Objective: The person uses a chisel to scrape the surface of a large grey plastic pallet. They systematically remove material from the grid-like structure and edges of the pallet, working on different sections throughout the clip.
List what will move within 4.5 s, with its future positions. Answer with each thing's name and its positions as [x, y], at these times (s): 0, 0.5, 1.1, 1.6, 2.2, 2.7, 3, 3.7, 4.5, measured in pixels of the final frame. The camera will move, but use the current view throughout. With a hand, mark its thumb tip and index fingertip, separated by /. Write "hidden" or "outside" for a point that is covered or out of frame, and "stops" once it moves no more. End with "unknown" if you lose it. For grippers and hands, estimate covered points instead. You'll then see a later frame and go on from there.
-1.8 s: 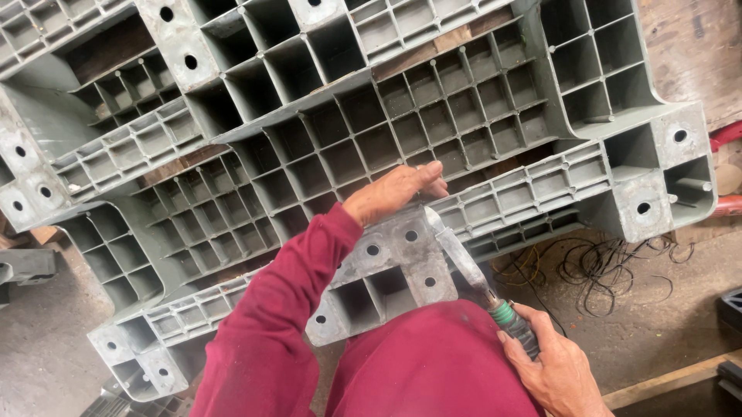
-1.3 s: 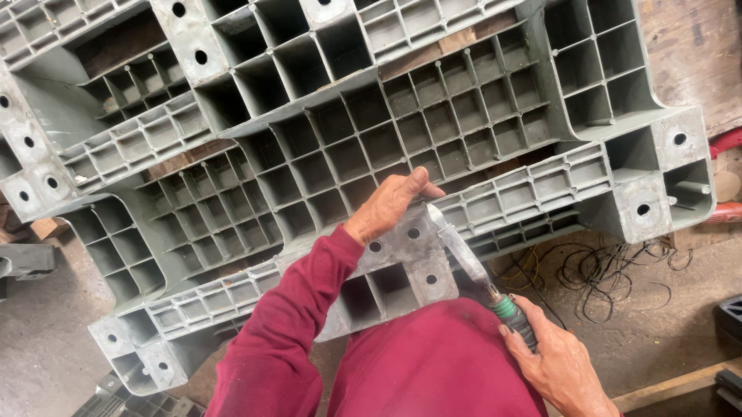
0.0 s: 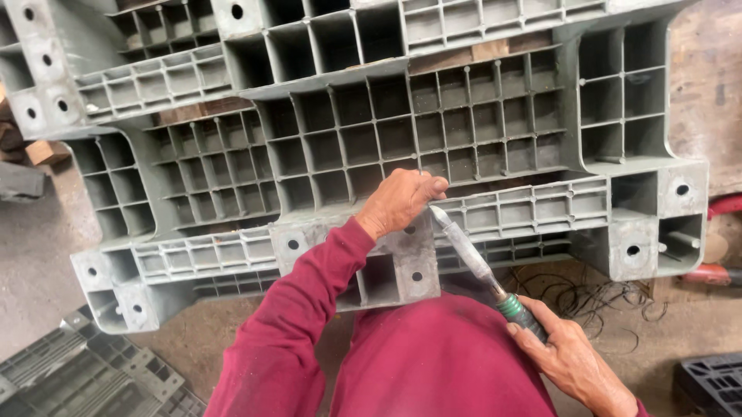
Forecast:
chisel-like metal tool with green and black handle: [488, 280] [501, 272] [505, 274] [511, 275] [514, 267] [514, 267] [511, 268] [524, 259] [501, 284]
left hand: [444, 178]/[436, 198] [449, 184]/[439, 201] [451, 186]/[440, 207] [457, 187]/[435, 204] [457, 184]/[432, 200] [456, 184]/[431, 202] [453, 182]/[436, 201] stops
right hand: [507, 325]/[512, 299] [524, 314]/[525, 282] [532, 315]/[537, 295] [540, 316]/[542, 294] [545, 304]/[543, 277] [558, 315]/[542, 297] [547, 313]/[537, 295] [555, 292]/[559, 295] [517, 328]/[530, 301]

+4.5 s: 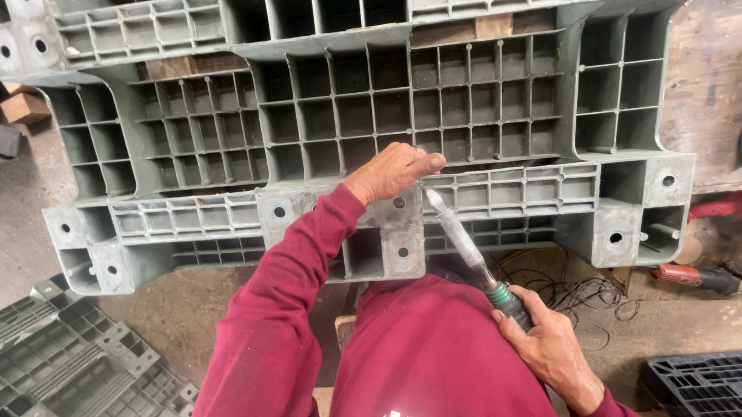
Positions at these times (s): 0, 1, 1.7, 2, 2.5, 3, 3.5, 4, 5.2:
chisel-like metal tool with green and black handle: [481, 270] [471, 269] [468, 266] [474, 269] [474, 261] [483, 252] [476, 245] [479, 242] [482, 251]
left hand: [440, 159]/[427, 178] [444, 163]/[404, 181] [442, 159]/[410, 181] [441, 155]/[410, 176] [439, 158]/[411, 178] [440, 156]/[419, 176] [429, 153]/[423, 164] [426, 153]/[423, 167] [433, 153]/[423, 168]
right hand: [493, 313]/[508, 287] [483, 311]/[500, 287] [478, 309]/[493, 287] [486, 317]/[502, 290] [487, 306]/[505, 278] [511, 294]/[518, 260] [503, 287]/[512, 255] [499, 280]/[514, 252] [503, 295]/[519, 265]

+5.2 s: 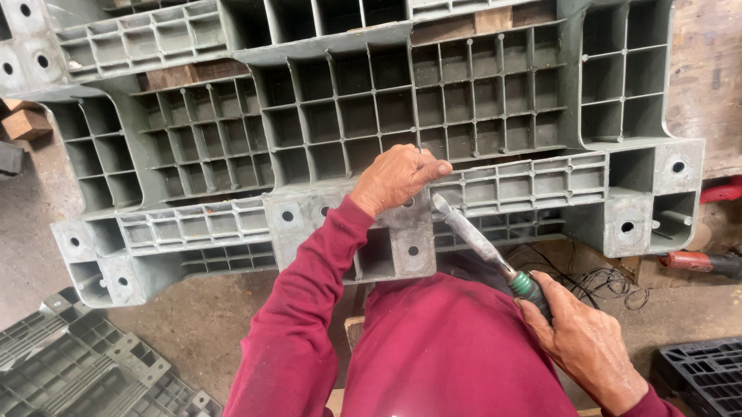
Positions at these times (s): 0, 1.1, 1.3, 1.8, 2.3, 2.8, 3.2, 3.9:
chisel-like metal tool with green and black handle: [499, 261] [496, 256] [497, 257] [505, 263] [507, 260] [517, 253] [521, 251] [535, 247]
right hand: [523, 305]/[537, 274] [518, 294]/[533, 268] [521, 296]/[535, 268] [527, 306]/[544, 279] [532, 299]/[550, 270] [545, 289]/[560, 259] [551, 284]/[562, 251] [568, 286]/[576, 250]

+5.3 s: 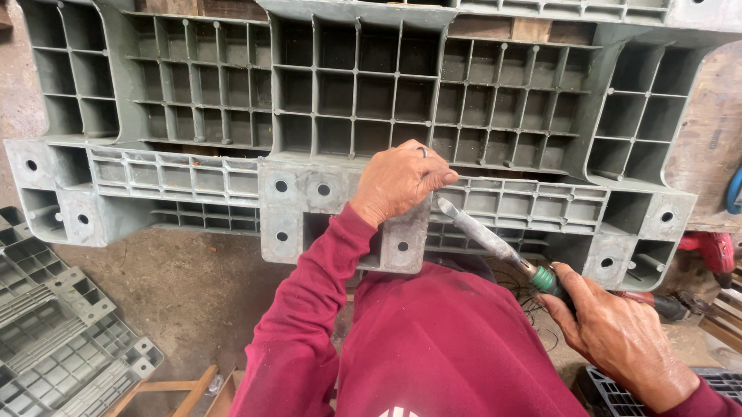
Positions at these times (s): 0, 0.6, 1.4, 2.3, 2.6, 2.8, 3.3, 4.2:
chisel-like metal tool with green and black handle: [516, 258] [516, 259] [507, 273] [499, 257] [496, 253] [491, 254] [499, 266] [501, 248]
left hand: [456, 177]/[447, 179] [457, 181]/[446, 182] [451, 178]/[442, 172] [442, 156]/[438, 162] [438, 153]/[433, 158] [424, 158]/[428, 148] [400, 207]/[393, 134] [400, 213]/[397, 142]
right hand: [541, 299]/[558, 260] [540, 301]/[554, 266] [527, 319]/[552, 288] [525, 303]/[549, 272] [523, 298]/[546, 271] [512, 297]/[531, 264] [528, 310]/[544, 287] [530, 285]/[547, 250]

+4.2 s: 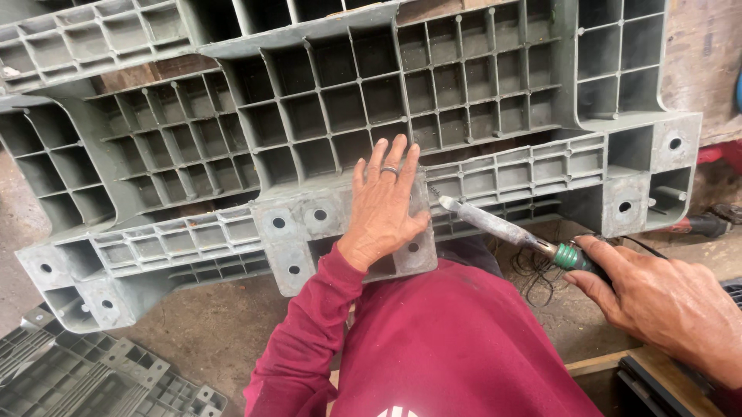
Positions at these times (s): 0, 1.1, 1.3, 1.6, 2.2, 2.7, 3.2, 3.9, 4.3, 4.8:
chisel-like metal tool with green and black handle: [536, 241] [534, 251] [539, 246] [533, 244] [527, 247] [526, 249] [520, 254] [548, 225] [551, 219] [532, 241]
left hand: [425, 217]/[413, 147] [413, 174]/[408, 142] [413, 170]/[408, 143] [412, 172]/[408, 141] [414, 166]/[412, 136] [416, 166]/[414, 135] [414, 166]/[412, 136] [414, 166]/[413, 139] [418, 166]/[414, 139] [408, 163]/[408, 138]
right hand: [573, 277]/[586, 236] [587, 303]/[574, 264] [591, 294]/[575, 243] [574, 293]/[564, 240] [568, 301]/[564, 248] [564, 312]/[559, 252] [543, 309]/[550, 253] [608, 268]/[586, 219] [616, 260]/[592, 213] [581, 292]/[572, 238]

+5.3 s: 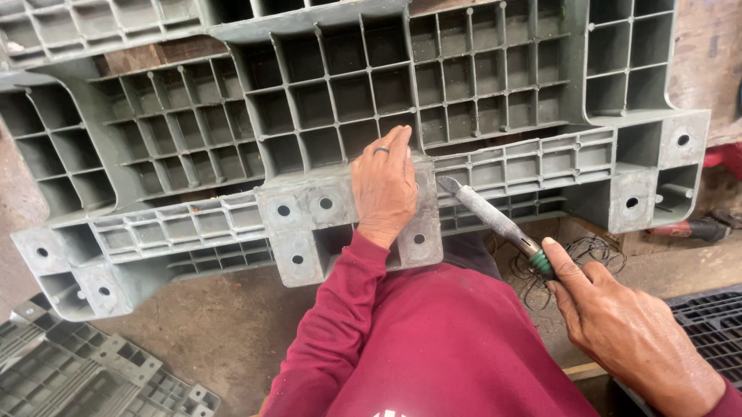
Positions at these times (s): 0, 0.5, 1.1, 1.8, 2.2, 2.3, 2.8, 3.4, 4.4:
chisel-like metal tool with green and black handle: [518, 239] [512, 242] [523, 234] [536, 222] [556, 211] [556, 212] [550, 194] [547, 212] [511, 246]
left hand: [410, 155]/[407, 129] [404, 154]/[402, 127] [405, 153]/[402, 127] [406, 154]/[403, 127] [405, 153]/[403, 127] [406, 153]/[403, 127] [411, 151]/[406, 126] [409, 150]/[405, 128] [403, 169]/[401, 134]
right hand: [557, 294]/[557, 241] [539, 299]/[542, 244] [555, 285]/[555, 234] [583, 271]/[564, 214] [612, 255]/[588, 207] [614, 256]/[583, 207] [615, 226]/[583, 181] [602, 251]/[579, 207] [537, 297]/[541, 251]

